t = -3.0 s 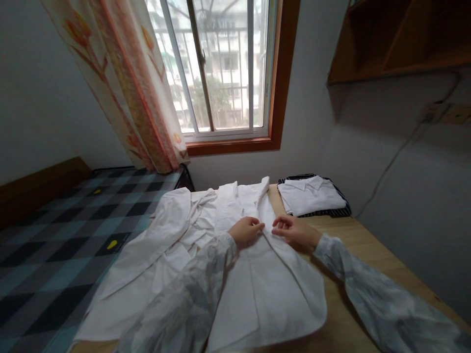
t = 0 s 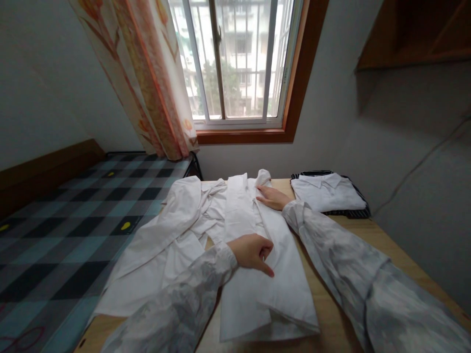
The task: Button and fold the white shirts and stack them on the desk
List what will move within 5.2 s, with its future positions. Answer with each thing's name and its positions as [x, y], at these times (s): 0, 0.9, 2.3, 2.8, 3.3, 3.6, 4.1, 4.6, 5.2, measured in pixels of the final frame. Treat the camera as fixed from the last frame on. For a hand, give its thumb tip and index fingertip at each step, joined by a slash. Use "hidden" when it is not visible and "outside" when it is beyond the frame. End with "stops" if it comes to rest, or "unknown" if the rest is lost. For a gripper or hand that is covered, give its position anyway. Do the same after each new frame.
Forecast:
white button-up shirt: [259, 231] [254, 242] [232, 242] [233, 240] [275, 228] [275, 229] [269, 230] [266, 230] [265, 228]
left hand: [277, 281]/[261, 259] [238, 216]/[233, 205] [188, 253]/[177, 255] [184, 231]/[180, 236] [227, 202]/[222, 202] [231, 222]/[229, 217] [217, 231]/[203, 238] [210, 231]/[200, 240] [211, 212]/[199, 208]
right hand: [258, 199]/[256, 188] [283, 223]/[282, 214] [276, 189]/[282, 184] [290, 190]/[292, 190] unknown

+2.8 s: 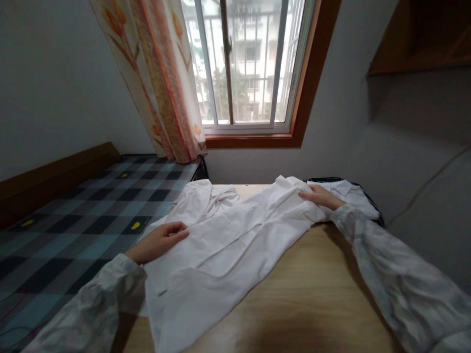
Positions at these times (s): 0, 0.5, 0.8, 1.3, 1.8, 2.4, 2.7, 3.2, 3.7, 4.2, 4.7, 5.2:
white button-up shirt: [239, 245] [282, 235] [282, 236] [276, 236] [273, 236] [271, 235] [272, 235] [273, 235] [275, 236] stops
left hand: [191, 233]/[187, 238] [234, 206]/[229, 206] [237, 227]/[236, 222] [223, 235]/[209, 241] [216, 234]/[206, 243] [218, 216]/[206, 211] [214, 218]/[207, 219] [215, 216]/[210, 217] [226, 236]/[218, 239] [229, 228]/[220, 230] [224, 224]/[211, 230] [214, 233]/[201, 237]

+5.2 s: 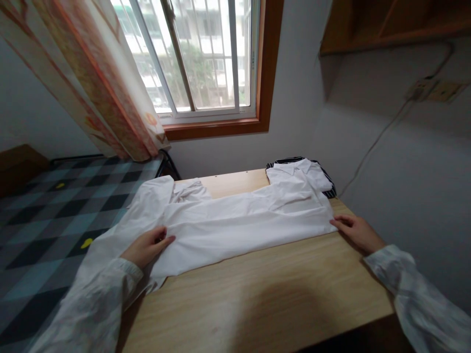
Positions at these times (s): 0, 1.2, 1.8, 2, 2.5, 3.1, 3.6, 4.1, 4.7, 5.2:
left hand: [178, 236]/[165, 243] [222, 244]/[226, 225] [208, 227]/[209, 224] [202, 226]/[200, 228] [195, 231]/[196, 234] [197, 239]/[193, 239] [182, 240]/[177, 250] [180, 240]/[174, 245] [182, 238]/[181, 239] [183, 241]/[182, 244]
right hand: [329, 220]/[330, 223] [265, 232]/[259, 214] [269, 216]/[267, 215] [267, 215]/[264, 214] [267, 213]/[265, 217] [268, 221]/[268, 224] [273, 225]/[269, 222] [272, 218]/[270, 215] [265, 216]/[264, 217] [268, 219]/[266, 221]

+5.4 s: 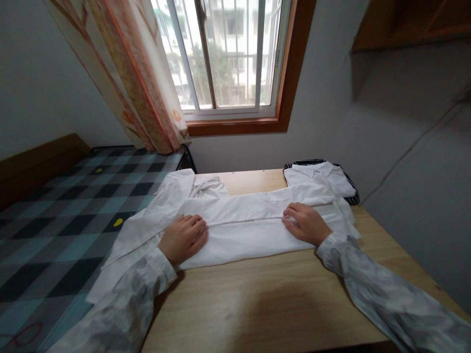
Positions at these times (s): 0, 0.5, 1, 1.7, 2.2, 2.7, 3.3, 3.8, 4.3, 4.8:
white button-up shirt: [258, 225] [258, 223] [258, 224] [257, 223] [259, 222] [258, 221] [267, 234] [264, 238] [263, 228] [260, 226]
left hand: [207, 231]/[205, 230] [204, 226]/[199, 230] [199, 232]/[197, 232] [208, 225]/[206, 222] [223, 237]/[227, 216] [218, 230]/[218, 217] [212, 232]/[210, 222] [237, 233]/[235, 225] [365, 253]/[348, 241] [354, 233]/[343, 230]
right hand: [284, 220]/[285, 219] [283, 219]/[287, 221] [279, 227]/[272, 213] [287, 218]/[283, 201] [309, 212]/[304, 196] [339, 200]/[343, 194] [357, 231]/[354, 234] [358, 223]/[356, 218] stops

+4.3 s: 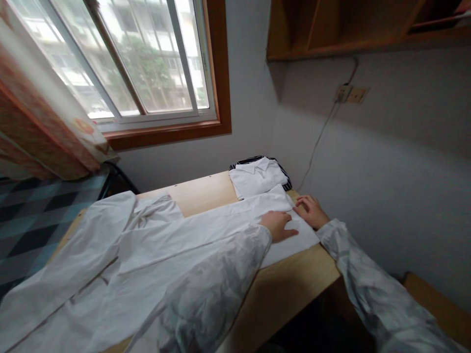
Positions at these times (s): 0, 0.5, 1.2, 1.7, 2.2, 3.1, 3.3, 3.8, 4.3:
white button-up shirt: [217, 241] [214, 239] [215, 242] [229, 246] [222, 250] [225, 248] [220, 248] [223, 248] [206, 227]
left hand: [300, 234]/[289, 227] [291, 219]/[285, 219] [269, 234]/[262, 211] [247, 236]/[249, 223] [136, 257]/[122, 268] [138, 254]/[140, 250] [134, 256]/[130, 254] [128, 254]/[125, 261] [97, 243]/[98, 249]
right hand: [294, 208]/[297, 207] [294, 207]/[295, 206] [300, 217]/[292, 205] [269, 223]/[265, 205] [270, 224]/[266, 204] [222, 257]/[215, 235] [265, 208]/[272, 192] [280, 211]/[289, 213] [270, 181]/[277, 182]

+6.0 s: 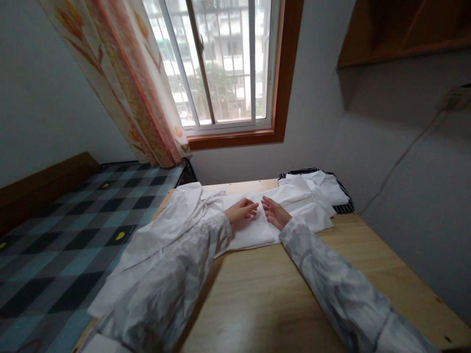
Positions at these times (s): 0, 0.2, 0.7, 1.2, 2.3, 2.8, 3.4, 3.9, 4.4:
white button-up shirt: [271, 216] [276, 215] [276, 214] [275, 214] [268, 216] [255, 218] [240, 221] [259, 219] [268, 219]
left hand: [262, 203]/[255, 206] [240, 208]/[240, 207] [238, 228]/[228, 215] [242, 237]/[239, 217] unknown
right hand: [261, 197]/[253, 202] [252, 209]/[254, 205] [261, 207]/[261, 197] [245, 219]/[242, 205] [258, 227]/[257, 210] [268, 220]/[271, 204] [265, 226]/[263, 210] [284, 209]/[274, 202] [283, 215]/[283, 204]

